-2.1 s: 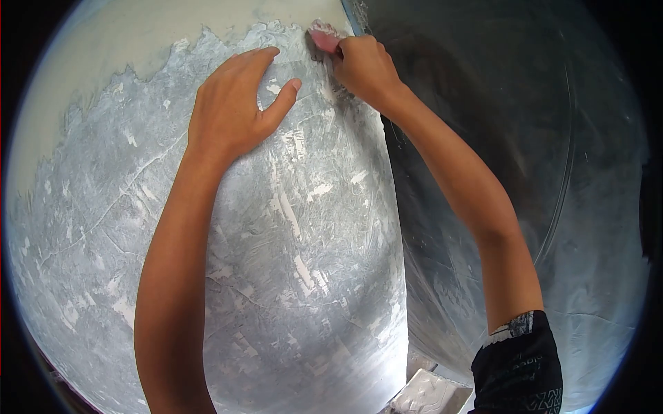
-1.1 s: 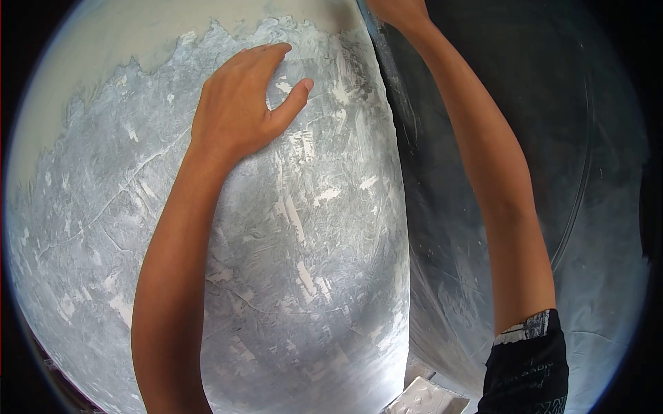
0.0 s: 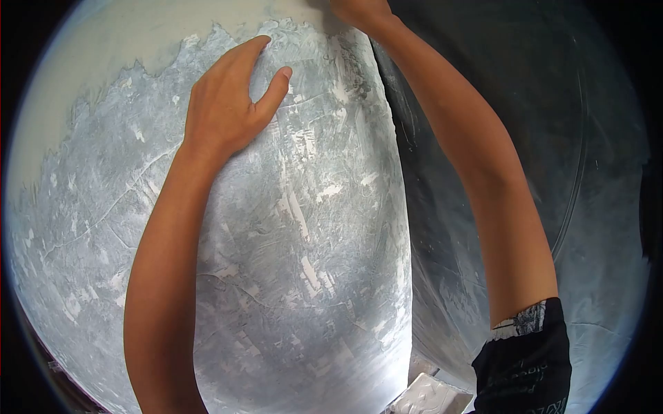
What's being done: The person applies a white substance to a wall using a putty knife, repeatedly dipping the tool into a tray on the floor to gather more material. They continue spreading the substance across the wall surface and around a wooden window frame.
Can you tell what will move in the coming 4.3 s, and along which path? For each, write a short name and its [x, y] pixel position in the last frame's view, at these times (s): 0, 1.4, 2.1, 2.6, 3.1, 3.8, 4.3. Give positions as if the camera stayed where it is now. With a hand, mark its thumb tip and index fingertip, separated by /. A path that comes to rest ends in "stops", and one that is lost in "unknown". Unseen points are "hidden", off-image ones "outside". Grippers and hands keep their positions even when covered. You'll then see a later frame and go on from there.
pink plastic putty knife: hidden hidden [406, 196] [421, 331] [426, 384] outside outside
left hand: [284, 73]/[261, 42] [265, 81]/[246, 48] [253, 83]/[239, 56] [360, 352]/[334, 317] [393, 405]/[372, 394] outside unknown
right hand: outside [341, 7]/[343, 8] [413, 215]/[409, 235] [431, 332]/[426, 341] [431, 385]/[433, 389] outside outside

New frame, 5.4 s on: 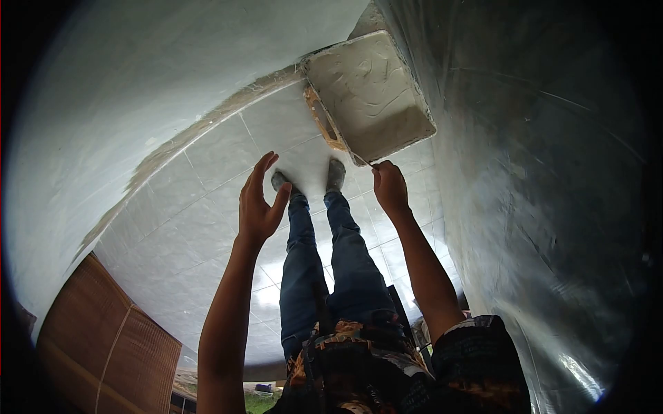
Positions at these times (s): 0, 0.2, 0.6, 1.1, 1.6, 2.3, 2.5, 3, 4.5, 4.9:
pink plastic putty knife: [365, 161] [351, 145] [347, 101] [346, 103] [340, 109] [360, 134] [355, 142] [173, 276] hidden hidden
right hand: [374, 169]/[374, 167] [359, 150]/[361, 148] [350, 111]/[354, 112] [352, 108]/[355, 108] [349, 112]/[351, 107] [370, 133]/[361, 132] [375, 144]/[362, 141] [219, 304]/[200, 262] unknown

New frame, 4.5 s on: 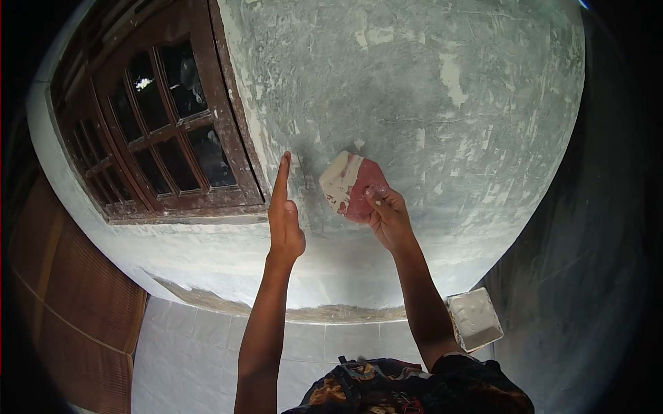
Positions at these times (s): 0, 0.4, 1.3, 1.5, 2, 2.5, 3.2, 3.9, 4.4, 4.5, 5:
pink plastic putty knife: [353, 187] [322, 137] outside outside [199, 4] [203, 16] outside [208, 34] [207, 28] outside outside
right hand: [366, 186]/[354, 182] [334, 139]/[323, 138] outside outside [210, 13]/[207, 8] [214, 23]/[211, 15] outside [221, 43]/[214, 33] [221, 38]/[209, 25] outside outside

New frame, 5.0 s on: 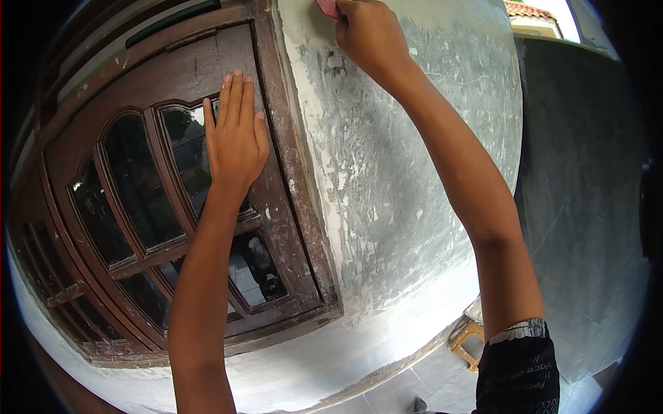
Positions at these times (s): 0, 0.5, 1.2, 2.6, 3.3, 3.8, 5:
pink plastic putty knife: [327, 6] [325, 7] [302, 124] [298, 93] [315, 39] [318, 19] [288, 106]
right hand: [342, 29]/[339, 20] [340, 30]/[335, 19] [325, 121]/[311, 107] [318, 112]/[303, 93] [337, 68]/[327, 50] [338, 45]/[327, 25] [313, 110]/[300, 94]

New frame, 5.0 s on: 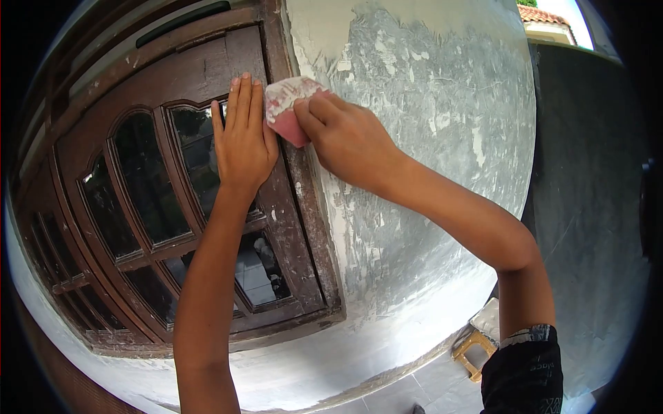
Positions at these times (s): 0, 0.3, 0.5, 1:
pink plastic putty knife: [294, 110] [316, 12] [294, 119] [275, 114]
right hand: [320, 114]/[306, 97] [336, 35]/[331, 28] [318, 122]/[301, 101] [302, 127]/[296, 115]

